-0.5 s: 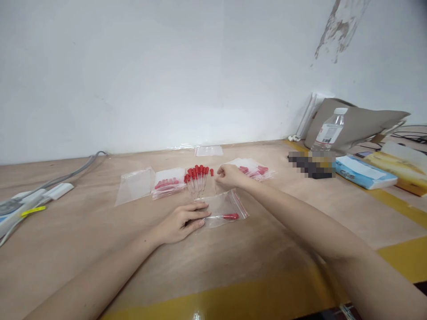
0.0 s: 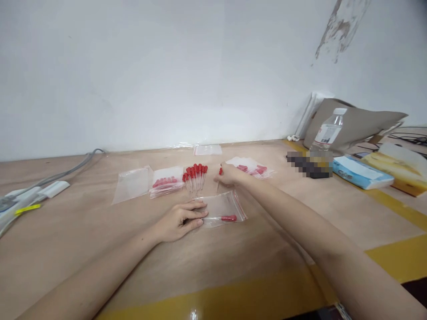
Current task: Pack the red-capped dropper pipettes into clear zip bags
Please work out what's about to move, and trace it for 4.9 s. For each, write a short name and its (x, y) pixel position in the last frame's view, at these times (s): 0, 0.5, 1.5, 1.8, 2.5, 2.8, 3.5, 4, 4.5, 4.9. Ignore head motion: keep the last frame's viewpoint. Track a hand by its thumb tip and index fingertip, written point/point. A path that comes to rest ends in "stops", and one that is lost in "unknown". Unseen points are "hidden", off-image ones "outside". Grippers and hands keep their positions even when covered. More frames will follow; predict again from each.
red-capped dropper: (218, 175) (224, 171) (228, 207) (229, 208) (221, 211) stops
red-capped dropper: hidden hidden hidden hidden hidden (204, 177) (214, 171) (233, 165) (238, 195) (230, 202)
left hand: (202, 223)/(210, 214) (201, 223)/(210, 214) (204, 223)/(211, 204) (204, 223)/(212, 204) (203, 223)/(211, 207) (203, 223)/(211, 207) (203, 224)/(212, 208) (203, 224)/(212, 207) (203, 223)/(211, 204) (204, 222)/(211, 204)

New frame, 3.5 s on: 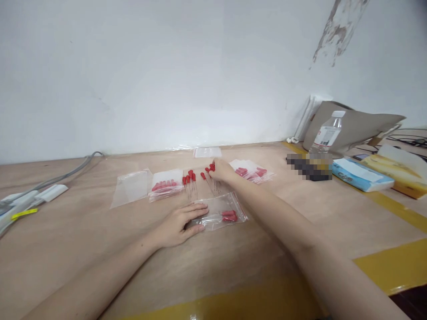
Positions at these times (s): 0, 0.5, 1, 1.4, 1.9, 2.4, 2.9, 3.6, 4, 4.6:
red-capped dropper: (214, 173) (234, 167) (238, 197) (231, 205) (219, 210) (219, 211) (219, 211) hidden hidden hidden
red-capped dropper: hidden (224, 179) (224, 179) (224, 179) (224, 179) (223, 178) (250, 176) (231, 204) (221, 206) (216, 207)
left hand: (203, 227)/(212, 211) (203, 227)/(212, 210) (203, 226)/(211, 207) (204, 226)/(211, 206) (204, 226)/(212, 208) (203, 226)/(212, 210) (203, 226)/(212, 210) (204, 225)/(210, 202) stops
right hand: (210, 171)/(213, 166) (231, 162)/(230, 154) (245, 188)/(251, 187) (234, 206)/(237, 202) (238, 199)/(231, 198) (218, 176)/(221, 173) (250, 168)/(254, 159) (237, 206)/(238, 199) (230, 201)/(227, 199) (232, 200)/(229, 200)

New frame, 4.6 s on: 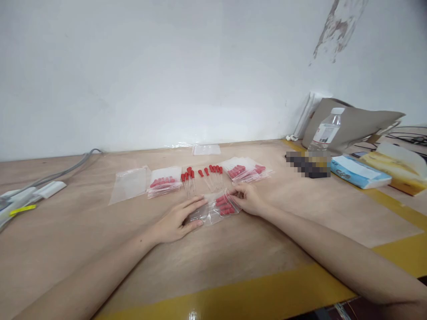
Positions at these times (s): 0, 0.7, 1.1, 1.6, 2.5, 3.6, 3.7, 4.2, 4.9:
clear zip bag: (214, 208) (218, 208) (218, 209) (217, 209) (217, 208) (218, 208) (218, 208) (220, 208) (241, 169)
red-capped dropper: (222, 177) (221, 176) (233, 179) (250, 183) (242, 192) (218, 202) (217, 202) hidden hidden
left hand: (201, 222)/(209, 200) (201, 223)/(213, 212) (201, 223)/(213, 211) (201, 223)/(212, 212) (200, 223)/(212, 208) (201, 223)/(212, 207) unknown
right hand: (230, 197)/(227, 197) (222, 177)/(222, 172) unknown

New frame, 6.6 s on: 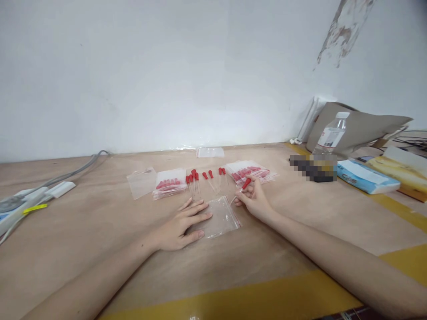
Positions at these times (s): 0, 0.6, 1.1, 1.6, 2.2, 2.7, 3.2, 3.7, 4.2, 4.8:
red-capped dropper: (240, 192) (227, 204) (225, 208) (219, 217) stops
red-capped dropper: (225, 179) (225, 179) (225, 179) (225, 179) (221, 178) (252, 182) (232, 203) (218, 210) stops
red-capped dropper: (221, 179) (221, 179) (221, 179) (221, 179) (221, 179) (221, 179) (221, 179) (221, 179) (216, 180) (248, 187)
right hand: (236, 192)/(245, 177) (237, 204)/(238, 200) (235, 209)/(238, 204) (235, 207)/(232, 213) (224, 175)/(223, 168) (249, 179)/(255, 165) (240, 203)/(243, 198) (236, 195)/(235, 199) (215, 177)/(215, 175) (247, 183)/(253, 168)

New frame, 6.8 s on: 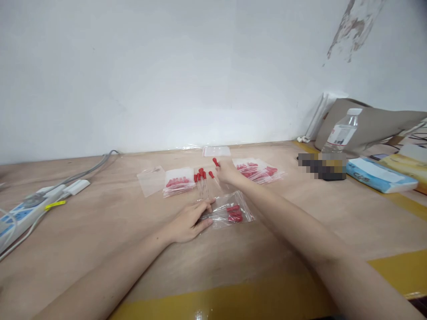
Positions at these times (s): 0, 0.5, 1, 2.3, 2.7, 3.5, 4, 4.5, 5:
red-capped dropper: (220, 169) (254, 186) (230, 205) hidden hidden hidden hidden hidden hidden
red-capped dropper: (215, 180) (215, 180) (215, 180) (214, 180) (250, 178) (253, 187) (243, 202) (245, 195) (227, 205)
left hand: (211, 220)/(211, 218) (212, 219)/(212, 216) (212, 220)/(218, 202) (212, 220)/(211, 216) (213, 221)/(217, 208) stops
right hand: (215, 171)/(216, 173) (253, 182)/(260, 176) (243, 197)/(240, 193) (213, 183)/(214, 179) (247, 175)/(254, 159) (252, 184)/(260, 183) (247, 205)/(252, 201) (248, 195)/(250, 191) (238, 201)/(237, 202)

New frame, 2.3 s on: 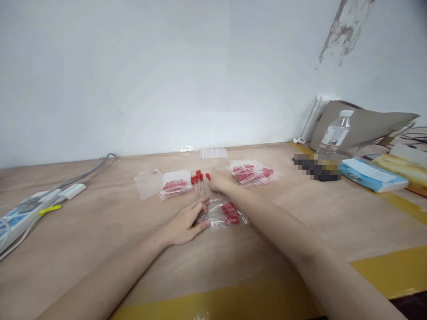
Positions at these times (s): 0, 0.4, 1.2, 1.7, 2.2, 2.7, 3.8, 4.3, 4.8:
clear zip bag: (223, 212) (224, 212) (224, 210) (224, 211) (224, 211) (224, 210) (239, 176) (179, 173) (176, 180)
clear zip bag: (148, 184) (148, 184) (148, 184) (148, 184) (148, 184) (148, 184) (148, 184) (147, 181) (129, 167)
red-capped dropper: (211, 181) (246, 179) (249, 188) (239, 203) (242, 196) (224, 206) hidden hidden hidden
left hand: (209, 221)/(208, 218) (209, 222)/(214, 209) (210, 223)/(214, 208) (209, 223)/(214, 210) (210, 223)/(215, 209) (210, 223)/(215, 209) (172, 181)/(171, 175) (154, 188)/(148, 183) (126, 174)/(131, 169)
right hand: (210, 185)/(211, 180) (244, 176)/(250, 160) (248, 185)/(256, 184) (244, 207)/(249, 202) (244, 196)/(247, 192) (235, 202)/(234, 203) (255, 173)/(254, 171) (187, 168)/(191, 166) (202, 183)/(206, 184)

